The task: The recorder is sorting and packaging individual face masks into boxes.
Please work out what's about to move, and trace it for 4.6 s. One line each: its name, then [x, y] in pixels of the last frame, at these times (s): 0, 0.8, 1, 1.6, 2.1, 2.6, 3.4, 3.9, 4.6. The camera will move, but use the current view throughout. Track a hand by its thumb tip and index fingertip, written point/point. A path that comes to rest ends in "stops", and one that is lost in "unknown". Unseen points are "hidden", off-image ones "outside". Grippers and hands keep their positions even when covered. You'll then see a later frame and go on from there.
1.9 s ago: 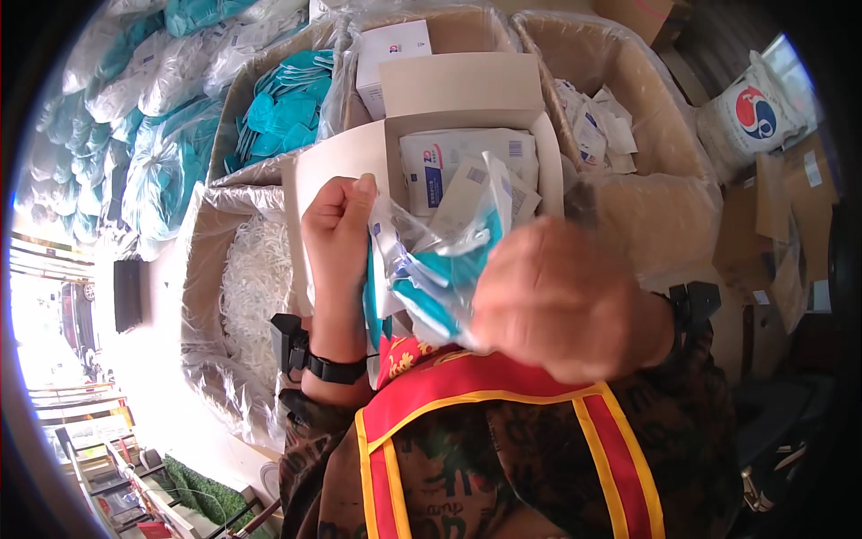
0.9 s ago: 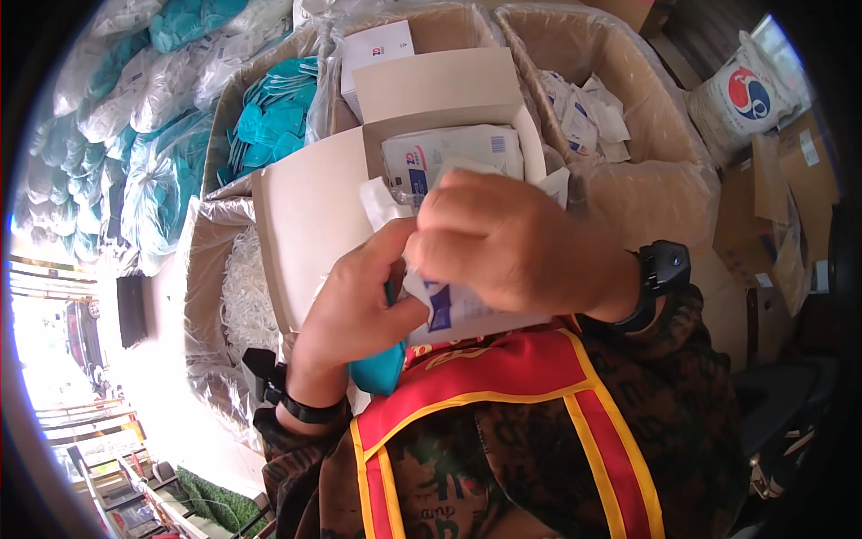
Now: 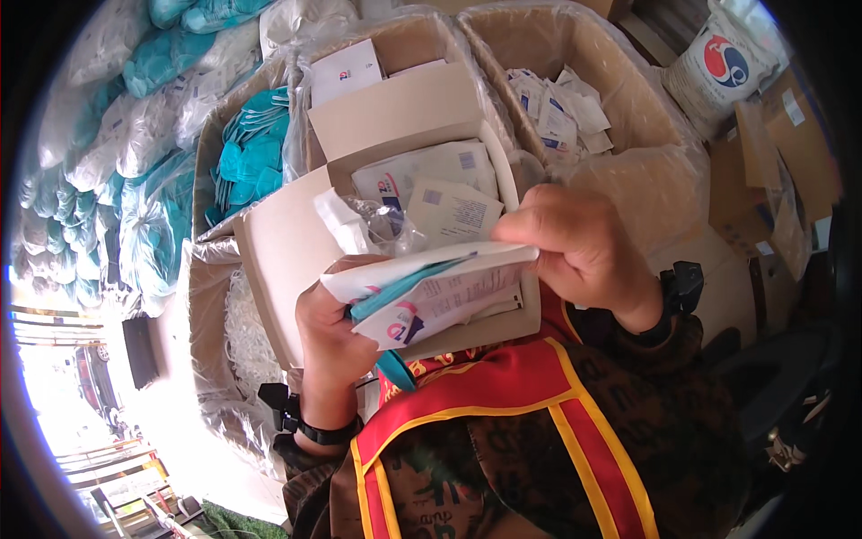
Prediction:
stack of teal face masks: [388, 337] [378, 229] [406, 246] [350, 257] [347, 302] [258, 385] [302, 369] [360, 360] [403, 342]
white printed mask packet: [434, 290] [571, 91] [577, 111] stops
white printed mask packet: hidden [494, 280] [494, 280] [494, 280] [494, 280] [494, 280] [467, 278] [417, 278] [429, 294]
printed paper leaflet: [451, 218] [451, 218] [451, 218] [451, 218] [451, 218] [432, 281] hidden hidden hidden
left hand: [403, 305]/[390, 269] [360, 242]/[341, 246] [401, 258]/[371, 257] [323, 256]/[316, 253] [262, 240]/[304, 216] [161, 355]/[192, 369] [217, 314]/[240, 336] [370, 297]/[349, 263] [376, 263]/[379, 269]
right hand: [510, 256]/[504, 233] [552, 144]/[542, 115] [441, 201]/[443, 179] [456, 243]/[460, 236] [381, 304]/[384, 298] [411, 255]/[389, 233] [449, 262]/[446, 243] [445, 273]/[443, 256] [412, 278]/[412, 274]

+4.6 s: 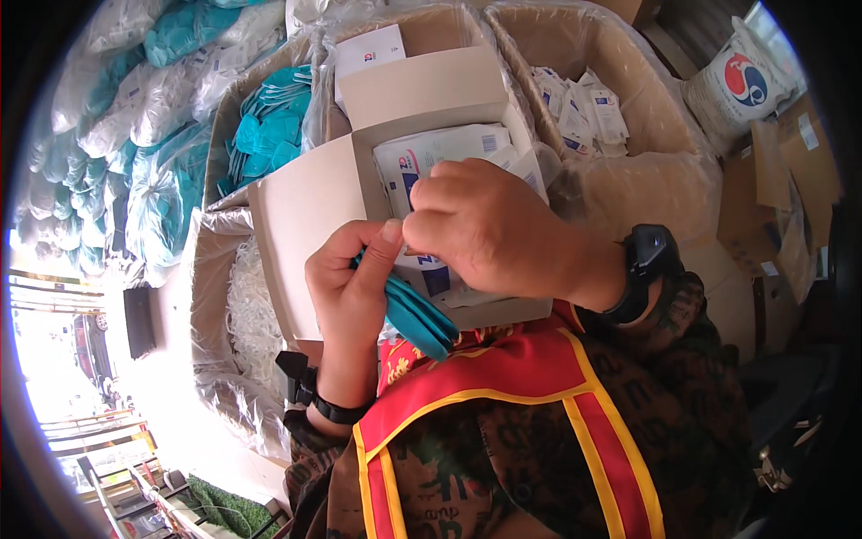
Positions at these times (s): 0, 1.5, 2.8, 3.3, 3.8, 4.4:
stack of teal face masks: [415, 313] [351, 286] [393, 324] [377, 205] [425, 219] [398, 244]
white printed mask packet: [444, 267] [432, 280] [441, 271] [635, 80] [585, 105] [585, 105]
left hand: [395, 230]/[397, 238] [324, 186]/[338, 198] [402, 287]/[394, 254] [352, 214]/[339, 207] [372, 232]/[362, 225] [354, 226]/[352, 208]
right hand: [431, 246]/[432, 242] [481, 404]/[473, 390] [523, 259]/[519, 230] [671, 85]/[679, 75] [507, 157]/[504, 145] [453, 179]/[450, 169]

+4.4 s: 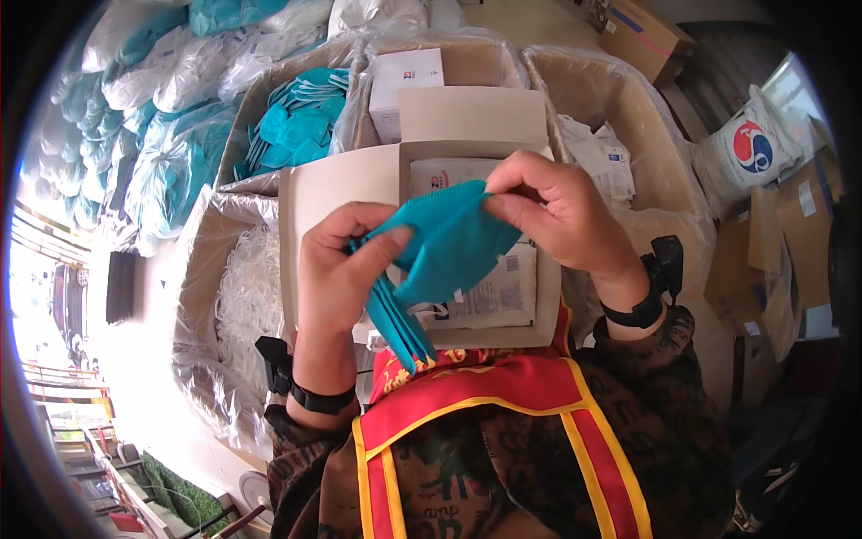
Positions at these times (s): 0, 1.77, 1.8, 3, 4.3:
stack of teal face masks: [438, 256] [454, 85] [471, 77] [396, 199] [284, 250]
left hand: [397, 232]/[396, 215] [388, 237]/[382, 215] [380, 231]/[375, 216] [393, 269]/[410, 197] [264, 274]/[325, 234]
right hand: [498, 206]/[498, 197] [527, 142]/[505, 23] [547, 117]/[527, 4] [446, 227]/[397, 129] [467, 269]/[460, 263]

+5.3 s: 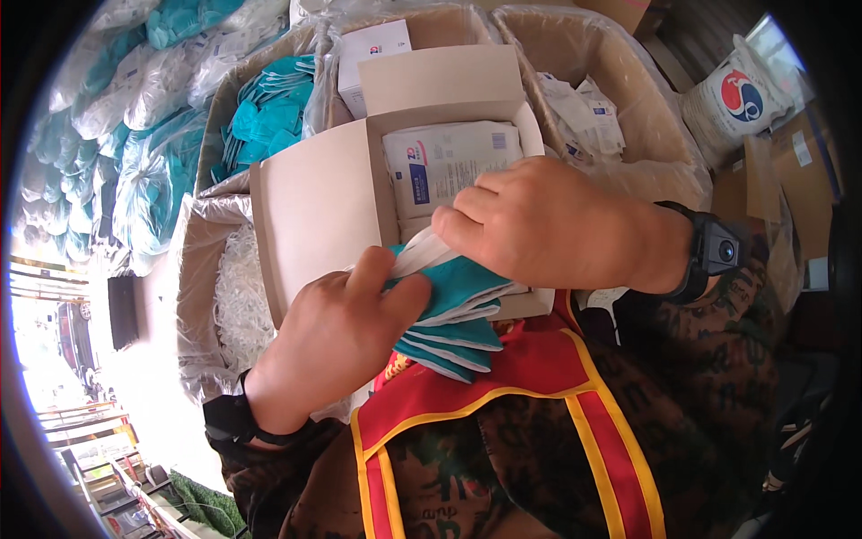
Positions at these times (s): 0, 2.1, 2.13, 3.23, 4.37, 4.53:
stack of teal face masks: [447, 310] [398, 333] [397, 334] [432, 326] [441, 324] [441, 323]
left hand: [400, 331]/[410, 289] [365, 342]/[365, 302] [361, 343]/[360, 303] [387, 335]/[416, 314] [393, 330]/[421, 308] [392, 328]/[420, 306]
right hand: [490, 241]/[485, 229] [574, 325]/[604, 302] [581, 326]/[610, 302] [433, 302]/[428, 277] [447, 271]/[462, 279] [451, 290]/[464, 282]

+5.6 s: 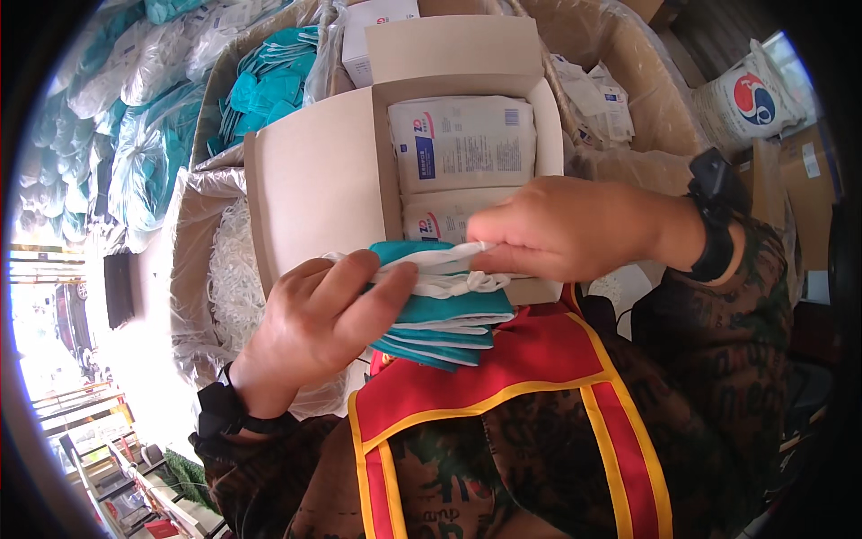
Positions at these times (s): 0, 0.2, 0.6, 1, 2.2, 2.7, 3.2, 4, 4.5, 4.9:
stack of teal face masks: [434, 305] [414, 307] [382, 334] [348, 309] [432, 315] [433, 308] [430, 310] [435, 312] [436, 317] [444, 318]
left hand: [384, 307]/[404, 267] [369, 315]/[366, 264] [352, 342]/[334, 307] [310, 325]/[284, 299] [387, 325]/[408, 296] [391, 325]/[410, 299] [388, 316]/[409, 279] [393, 311]/[418, 269] [390, 313]/[411, 277] [389, 319]/[416, 282]
right hand: [481, 274]/[499, 258] [519, 293]/[547, 277] [617, 358]/[636, 335] [649, 327]/[664, 312] [460, 280]/[456, 264] [456, 259]/[457, 258] [448, 266]/[460, 270] [416, 231]/[430, 235] [460, 284]/[462, 273] [452, 266]/[452, 250]

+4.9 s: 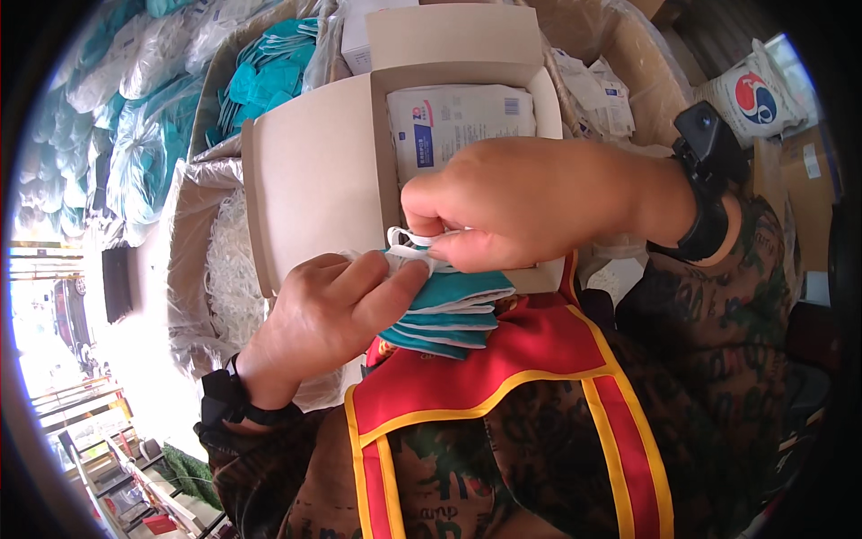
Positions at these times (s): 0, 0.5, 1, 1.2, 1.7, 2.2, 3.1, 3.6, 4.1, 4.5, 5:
stack of teal face masks: [442, 305] [430, 292] [428, 293] [440, 294] [439, 287] [371, 284] [325, 277] [380, 295] [410, 287] [409, 279] [185, 172]
left hand: [385, 306]/[414, 267] [379, 299]/[406, 260] [378, 296]/[400, 248] [390, 303]/[435, 260] [382, 292]/[413, 236] [347, 315]/[322, 259] [291, 296]/[280, 272] [352, 321]/[361, 314] [374, 306]/[397, 294] [359, 288]/[343, 239] [206, 197]/[263, 117]
right hand: [450, 250]/[450, 235] [461, 268]/[465, 269] [497, 274]/[504, 288] [475, 271]/[486, 283] [467, 266]/[481, 268] [586, 318]/[604, 303] [648, 207]/[640, 256] [519, 196]/[512, 225] [467, 306]/[444, 290] [504, 273]/[486, 268] [438, 127]/[405, 180]

